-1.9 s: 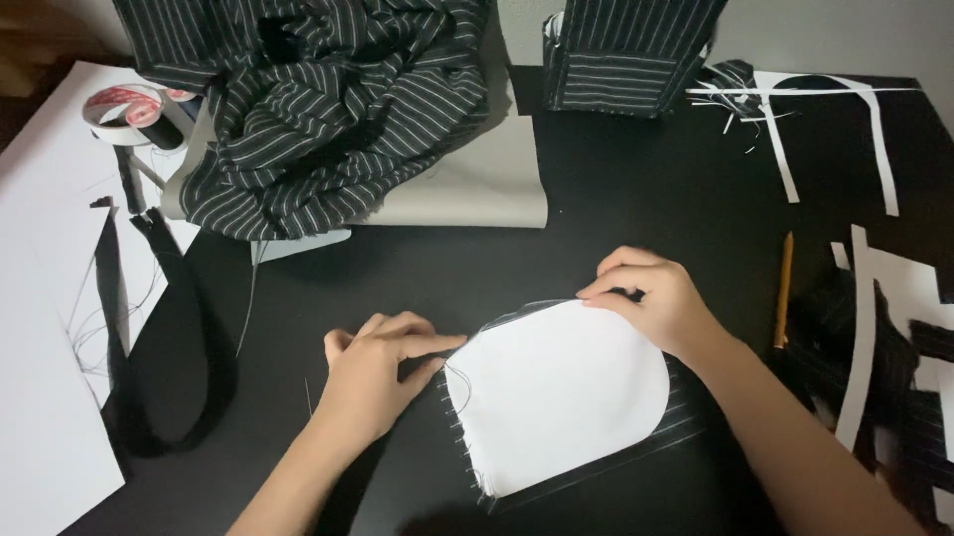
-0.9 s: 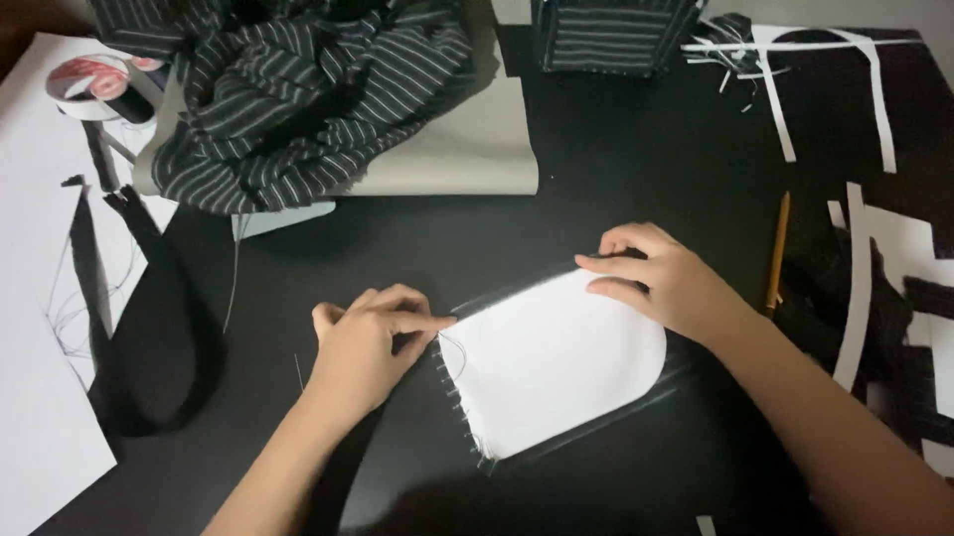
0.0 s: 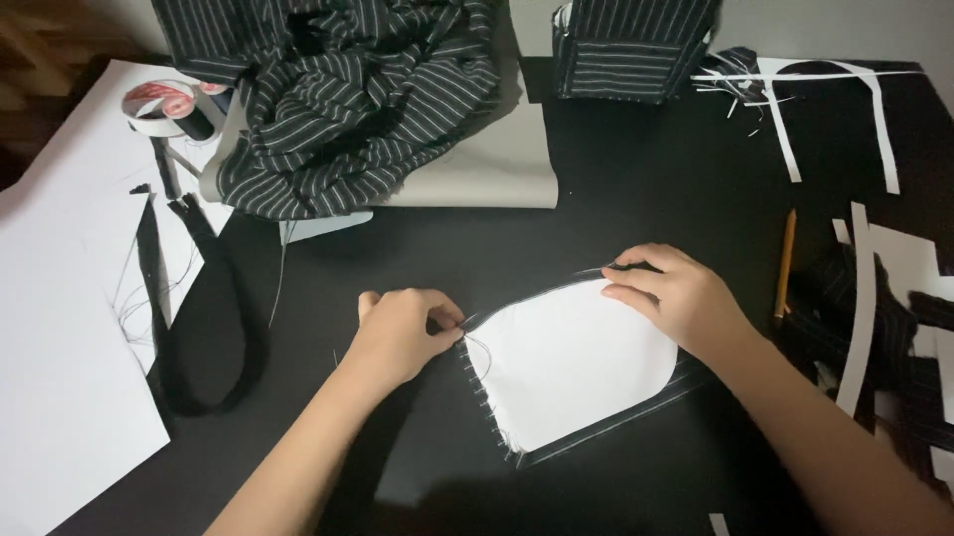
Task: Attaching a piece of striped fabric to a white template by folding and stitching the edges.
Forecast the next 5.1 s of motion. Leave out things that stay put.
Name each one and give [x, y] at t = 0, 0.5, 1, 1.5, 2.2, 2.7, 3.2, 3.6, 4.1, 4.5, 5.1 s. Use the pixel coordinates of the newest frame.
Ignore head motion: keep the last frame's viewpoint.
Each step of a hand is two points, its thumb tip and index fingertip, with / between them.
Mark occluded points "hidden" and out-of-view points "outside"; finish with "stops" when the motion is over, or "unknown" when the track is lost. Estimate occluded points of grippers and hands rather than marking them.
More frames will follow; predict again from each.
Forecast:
sewing needle with thread: [335, 360] [335, 360] [356, 353] [352, 354] [441, 361] [542, 369] [821, 262] [651, 293] [482, 324] [482, 325] [556, 341]
left hand: [450, 339]/[456, 323] [334, 333]/[329, 341] [347, 363]/[340, 371] [346, 354]/[335, 369] [412, 356]/[419, 366] [491, 361]/[498, 357] [472, 347]/[472, 326] [482, 343]/[479, 320] [475, 342]/[478, 335] [475, 337]/[482, 339] [468, 327]/[477, 336]
right hand: [610, 294]/[609, 278] [611, 284]/[608, 253] [641, 361]/[641, 348] [600, 403]/[591, 390] [535, 393]/[524, 377] [562, 367]/[548, 377] [813, 282]/[809, 307] [645, 321]/[646, 314] [489, 327]/[483, 327] [499, 336]/[538, 343] [554, 363]/[575, 361]

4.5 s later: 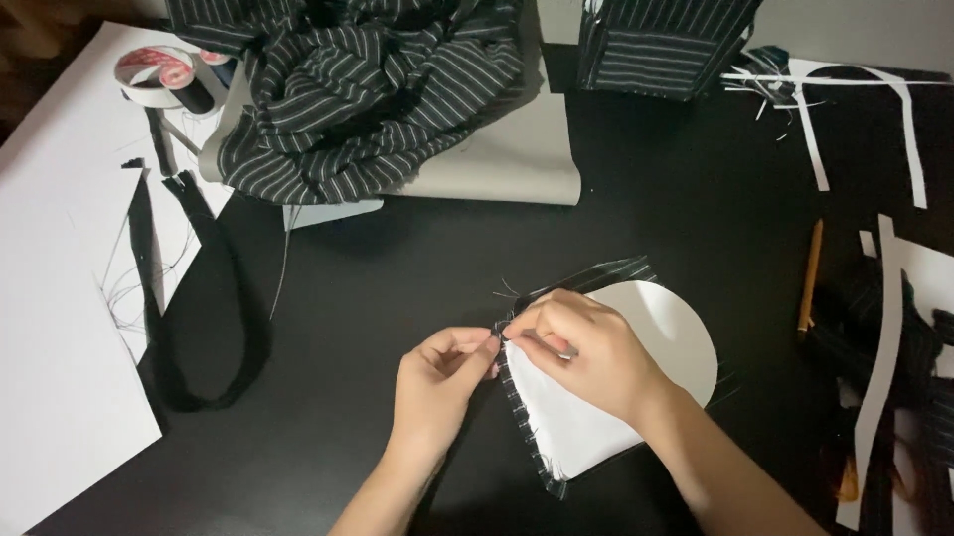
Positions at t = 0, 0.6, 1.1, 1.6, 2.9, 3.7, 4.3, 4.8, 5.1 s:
striped fabric piece with white template: [608, 380] [602, 371] [612, 377] [609, 372] [581, 347] stops
sewing needle with thread: [504, 332] [585, 354] [576, 351] [567, 348] [692, 325] [683, 322] [614, 295] [555, 273] [549, 273]
left hand: [493, 343]/[501, 345] [486, 332]/[495, 341] [487, 333]/[493, 339] [492, 338]/[497, 340] [565, 386]/[559, 329] [565, 380]/[560, 323] [563, 381]/[559, 322] [557, 391]/[536, 327] [447, 339]/[435, 321]
right hand: [521, 344]/[564, 355] [582, 377]/[605, 376] outside [567, 344]/[545, 327] [699, 331]/[677, 347] [690, 328]/[668, 328] [643, 303]/[624, 316] [547, 287]/[536, 314] [543, 290]/[530, 316]

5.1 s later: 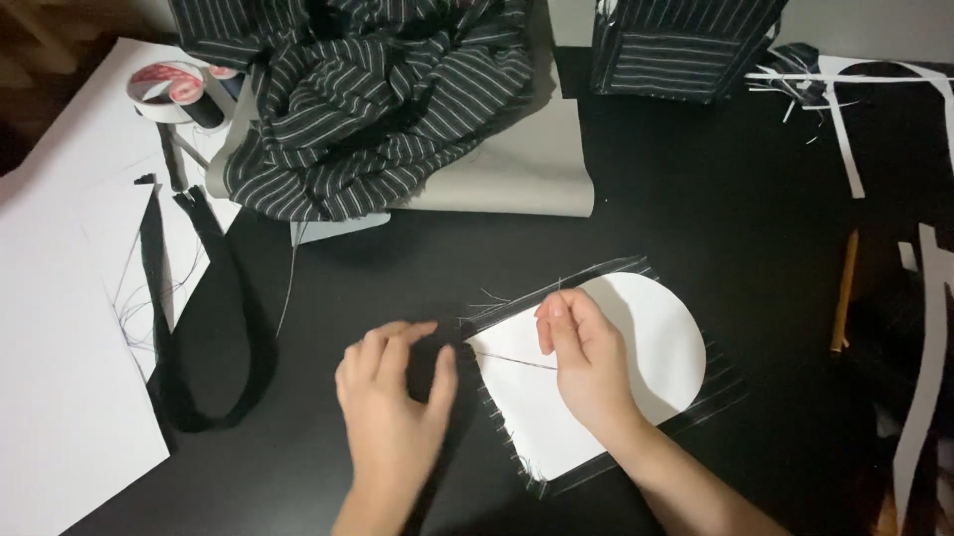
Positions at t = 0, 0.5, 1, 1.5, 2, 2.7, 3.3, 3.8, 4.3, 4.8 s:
sewing needle with thread: [559, 287] [548, 294] [535, 305] [496, 339] [488, 350] [481, 349] stops
left hand: [452, 358]/[439, 338] [464, 356]/[459, 350] [464, 357]/[464, 361] [463, 349]/[462, 348] [460, 347]/[455, 351] [464, 352]/[463, 352] [459, 355]/[459, 342] [462, 355]/[466, 333] [467, 349]/[477, 335] [469, 351]/[465, 328]
right hand: [553, 305]/[540, 332] [546, 310]/[536, 339] [540, 315]/[531, 342] [512, 342]/[502, 332] [499, 352]/[513, 363] [489, 364]/[509, 375] [491, 363]/[491, 370] [491, 355]/[506, 368] [503, 354]/[508, 372] [491, 356]/[492, 355]

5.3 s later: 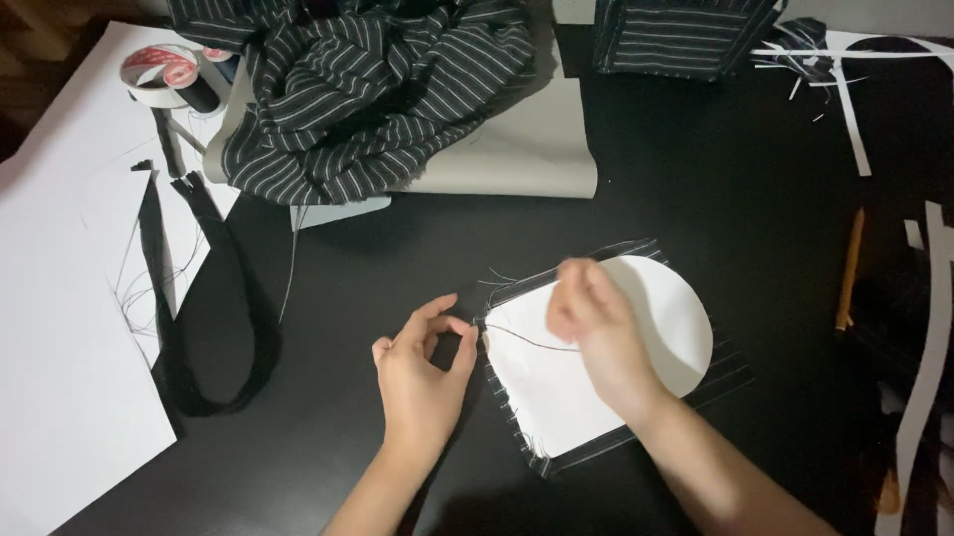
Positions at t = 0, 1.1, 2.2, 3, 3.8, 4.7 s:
striped fabric piece with white template: [599, 354] [601, 352] [608, 343] [615, 344] [601, 350] [618, 346]
sewing needle with thread: [566, 261] [490, 327] [490, 322] [491, 317] [471, 303] [624, 99]
left hand: [471, 335]/[456, 304] [474, 335]/[466, 313] [477, 327]/[479, 319] [490, 332]/[485, 314] [485, 339]/[464, 327] [500, 343]/[470, 302]
right hand: [571, 268]/[563, 299] [507, 343]/[518, 352] [502, 340]/[512, 340] [507, 335]/[511, 330] [472, 308]/[489, 312] [618, 104]/[614, 113]

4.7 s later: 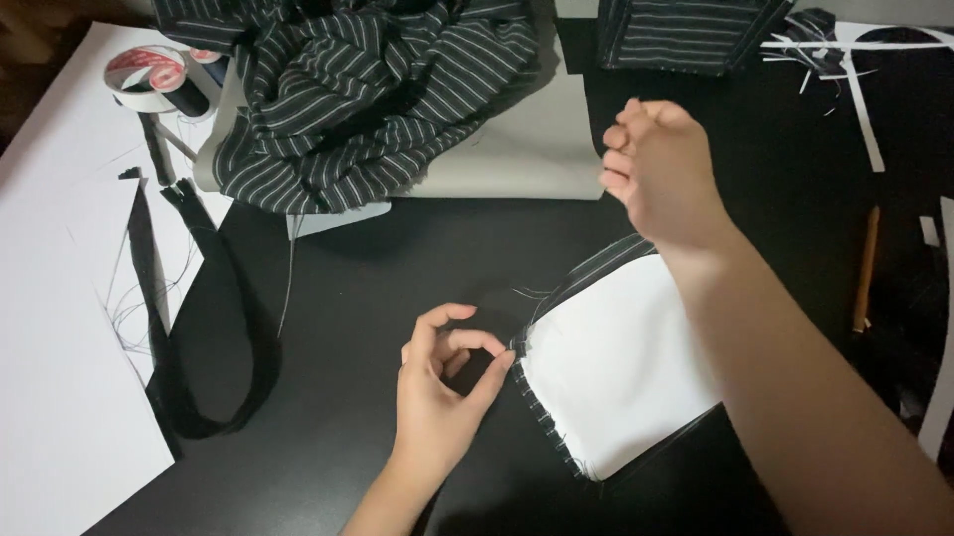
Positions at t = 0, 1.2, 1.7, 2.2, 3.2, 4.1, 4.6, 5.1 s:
striped fabric piece with white template: [632, 362] [639, 358] [626, 377] [494, 315] [580, 328] [574, 316] stops
sewing needle with thread: [634, 101] [620, 122] [714, 144] hidden hidden hidden hidden hidden
left hand: [507, 360]/[476, 318] [529, 341]/[511, 334] [517, 377]/[499, 397] [508, 456]/[495, 443] [544, 443]/[552, 403] [523, 408]/[532, 388] [512, 399]/[509, 395] [506, 397]/[479, 403]
right hand: [627, 107]/[623, 116] [624, 137]/[611, 144] [683, 160]/[668, 192] [796, 503]/[618, 448] [773, 441]/[774, 409] [685, 423]/[710, 415] [686, 413]/[687, 405] [675, 410]/[710, 406]

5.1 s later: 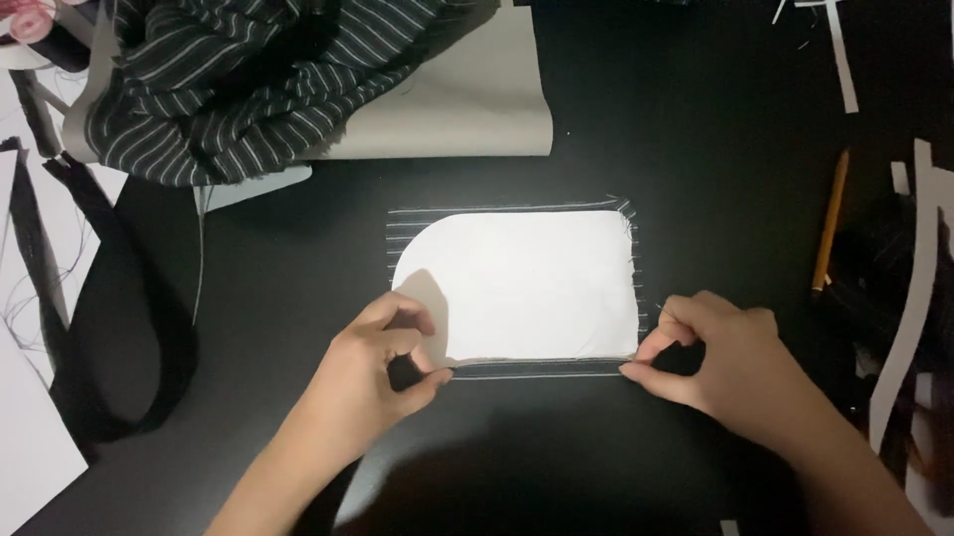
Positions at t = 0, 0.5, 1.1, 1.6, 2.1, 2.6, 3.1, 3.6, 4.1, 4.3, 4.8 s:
left hand: [448, 379]/[416, 389] [438, 384]/[428, 350] [528, 468]/[535, 458] [532, 458]/[538, 394] [465, 426]/[472, 381] [590, 442]/[615, 400] [577, 420]/[590, 386] [585, 396]/[595, 376] [582, 382]/[585, 364] [584, 384]/[587, 365] [567, 347]/[578, 290]
right hand: [630, 379]/[665, 375] [629, 375]/[688, 358] [627, 373]/[677, 359] [627, 377]/[682, 359] [627, 376]/[684, 358] [624, 378]/[676, 361] [649, 361]/[684, 363] [642, 381]/[673, 367] [639, 393]/[680, 405] [636, 394]/[665, 397] [637, 388]/[651, 389]

